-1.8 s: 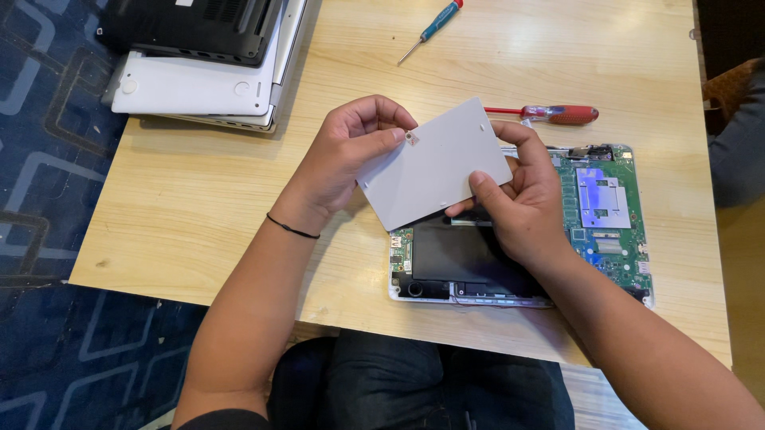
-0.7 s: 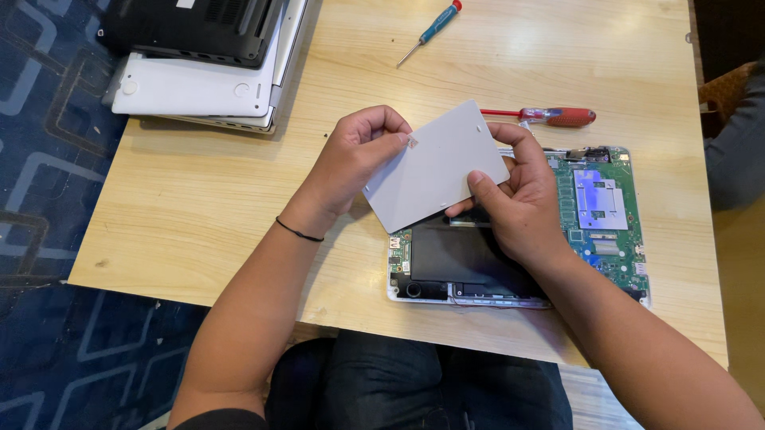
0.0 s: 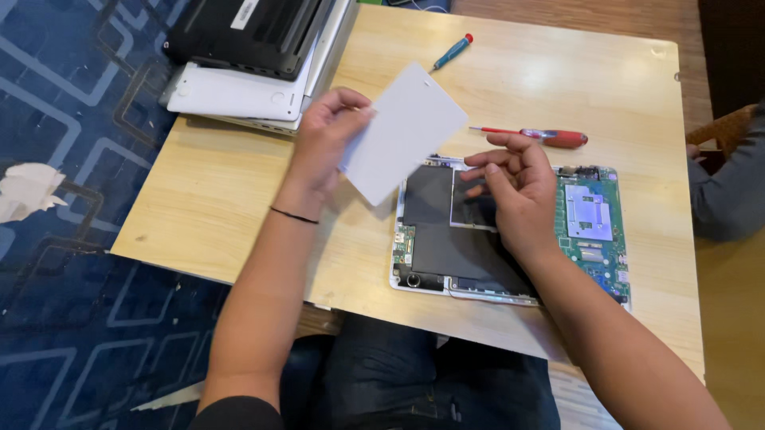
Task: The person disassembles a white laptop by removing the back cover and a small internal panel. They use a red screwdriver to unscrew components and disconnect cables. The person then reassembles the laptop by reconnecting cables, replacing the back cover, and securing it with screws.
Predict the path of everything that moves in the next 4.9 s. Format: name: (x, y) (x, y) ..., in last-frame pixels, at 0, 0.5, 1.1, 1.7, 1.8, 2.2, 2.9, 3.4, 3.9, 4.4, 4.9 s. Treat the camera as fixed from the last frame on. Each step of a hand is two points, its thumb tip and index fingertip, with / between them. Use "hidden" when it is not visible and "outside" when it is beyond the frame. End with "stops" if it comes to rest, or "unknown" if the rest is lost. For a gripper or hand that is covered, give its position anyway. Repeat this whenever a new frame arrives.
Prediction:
small white access panel: (402, 134) (253, 226) (275, 219) stops
white laptop back cover with cutout: (243, 81) (243, 81) (243, 81) (245, 80) (234, 76) (219, 100) (224, 108) (219, 100) (210, 97) (215, 134) (197, 141)
left hand: (371, 115)/(369, 106) (220, 196)/(216, 188) (233, 158)/(241, 135) (199, 116)/(220, 75) (194, 111)/(214, 71) (184, 122)/(208, 91) (180, 175)/(223, 111) (160, 172)/(208, 111) (149, 165)/(198, 106) (155, 211)/(202, 147) (119, 201)/(171, 139)
right hand: (489, 165)/(491, 137) (480, 172)/(472, 159) (481, 177)/(465, 173) (476, 182)/(460, 178) (477, 181)/(461, 177) (476, 181)/(459, 178) (473, 185)/(456, 183) (475, 183)/(457, 182) (473, 187)/(455, 186) (470, 188)/(454, 186) (466, 190)/(450, 188)

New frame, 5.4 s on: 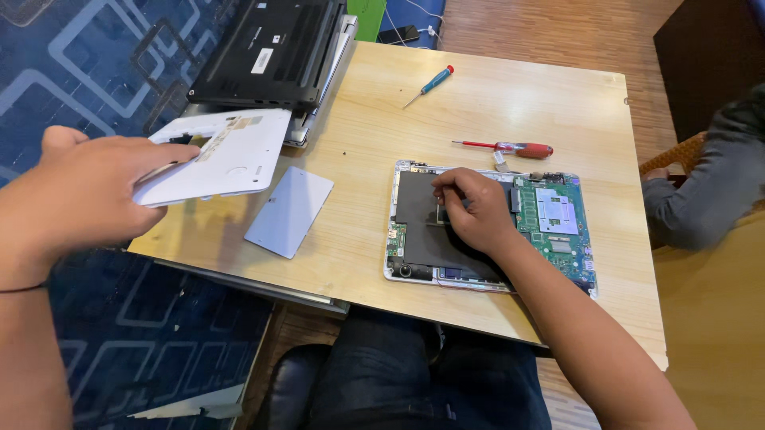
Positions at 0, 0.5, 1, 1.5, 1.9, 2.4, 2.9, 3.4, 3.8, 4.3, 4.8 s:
white laptop back cover with cutout: (219, 143) (238, 240) (476, 208) (527, 244) (507, 233) (511, 219) (490, 198) (386, 122) (296, 78) (275, 78) (261, 78)
left hand: (142, 196)/(197, 153) (142, 328)/(209, 228) (380, 229)/(413, 228) (430, 192)/(442, 193) (396, 196)/(424, 166) (399, 182)/(423, 162) (374, 141)/(360, 100) (295, 111)/(276, 88) (230, 112)/(199, 109) (224, 126)/(184, 119) (212, 131)/(203, 112)
right hand: (450, 189)/(435, 188) (449, 190)/(435, 189) (600, 163)/(561, 146) (649, 289)/(649, 252) (621, 272)/(621, 240) (613, 268)/(623, 225) (587, 257)/(609, 209) (553, 148)/(549, 119) (535, 180)/(529, 172) (541, 180)/(543, 177) (545, 177)/(551, 179)

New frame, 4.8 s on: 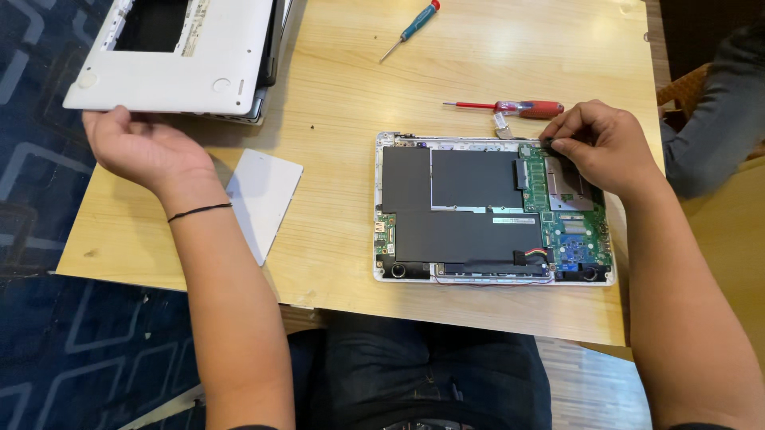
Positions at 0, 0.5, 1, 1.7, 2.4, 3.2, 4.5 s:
white laptop back cover with cutout: (188, 30) (194, 35) (230, 30) stops
left hand: (129, 114)/(110, 89) (139, 116)/(96, 125) (259, 97)/(243, 59) (516, 155)/(524, 154) (535, 181)/(519, 158) (530, 198)/(514, 166) (529, 200)/(543, 160)
right hand: (555, 143)/(565, 147) (551, 138)/(557, 135) (548, 144)/(543, 143) (547, 145)/(546, 148) (562, 149)/(547, 153) (562, 149)/(554, 150) (576, 186)/(551, 176)

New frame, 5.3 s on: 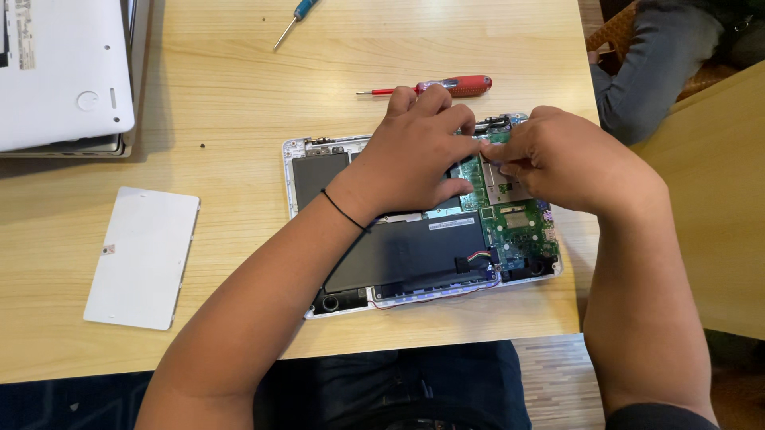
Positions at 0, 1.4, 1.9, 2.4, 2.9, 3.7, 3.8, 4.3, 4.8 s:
left hand: (466, 191)/(469, 154) (454, 157)/(476, 150) (453, 154)/(472, 151) (450, 163)/(476, 155) (445, 167)/(470, 155) (434, 164)/(466, 157) (436, 163)/(471, 153) (438, 166)/(474, 148) (441, 164)/(485, 151)
right hand: (504, 166)/(495, 171) (495, 148)/(488, 138) (492, 147)/(489, 148) (510, 139)/(486, 143) (513, 164)/(491, 162) (507, 130)/(486, 125) (508, 135)/(485, 128) (496, 154)/(493, 153) (519, 169)/(494, 160)

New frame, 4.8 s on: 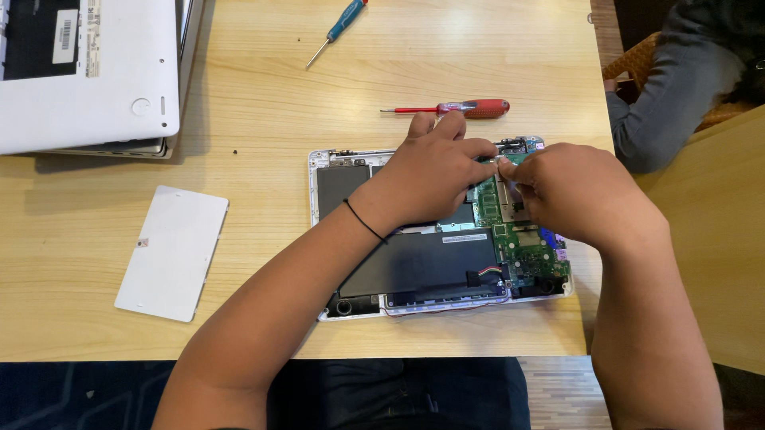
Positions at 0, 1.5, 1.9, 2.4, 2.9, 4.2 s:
white laptop back cover with cutout: (88, 41) (67, 58) (313, 138) (442, 282) (432, 275) (433, 307)
left hand: (459, 182)/(501, 172) (179, 85)/(111, 39) (311, 259)/(318, 159) (373, 338)/(413, 272) (383, 337)/(415, 275) (414, 328)/(430, 262)
right hand: (534, 191)/(510, 181) (503, 165)/(497, 163) (555, 148)/(541, 134) (545, 266)/(545, 220) (535, 257)/(532, 223) (520, 308)/(536, 278)

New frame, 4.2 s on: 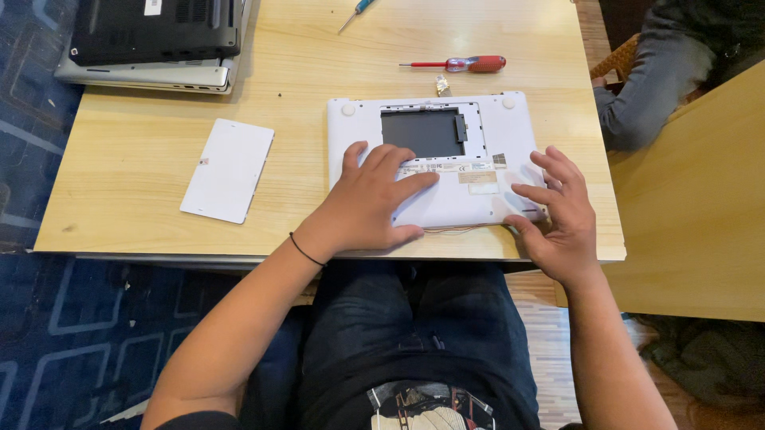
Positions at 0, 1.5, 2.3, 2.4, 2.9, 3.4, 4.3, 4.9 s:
white laptop back cover with cutout: (434, 164) (154, 64) stops
left hand: (418, 235)/(432, 182) (377, 208)/(381, 189) (406, 221)/(408, 223) (405, 220)/(406, 222) (397, 215)/(406, 216) (387, 217)/(405, 222) (386, 230)/(405, 222) (383, 232)/(406, 220)
right hand: (504, 217)/(516, 189) (485, 218)/(489, 217) (483, 216)/(489, 219) (472, 220)/(474, 222) (418, 217)/(418, 219) (424, 214)/(421, 219) (424, 215)/(422, 219) (430, 206)/(429, 206)

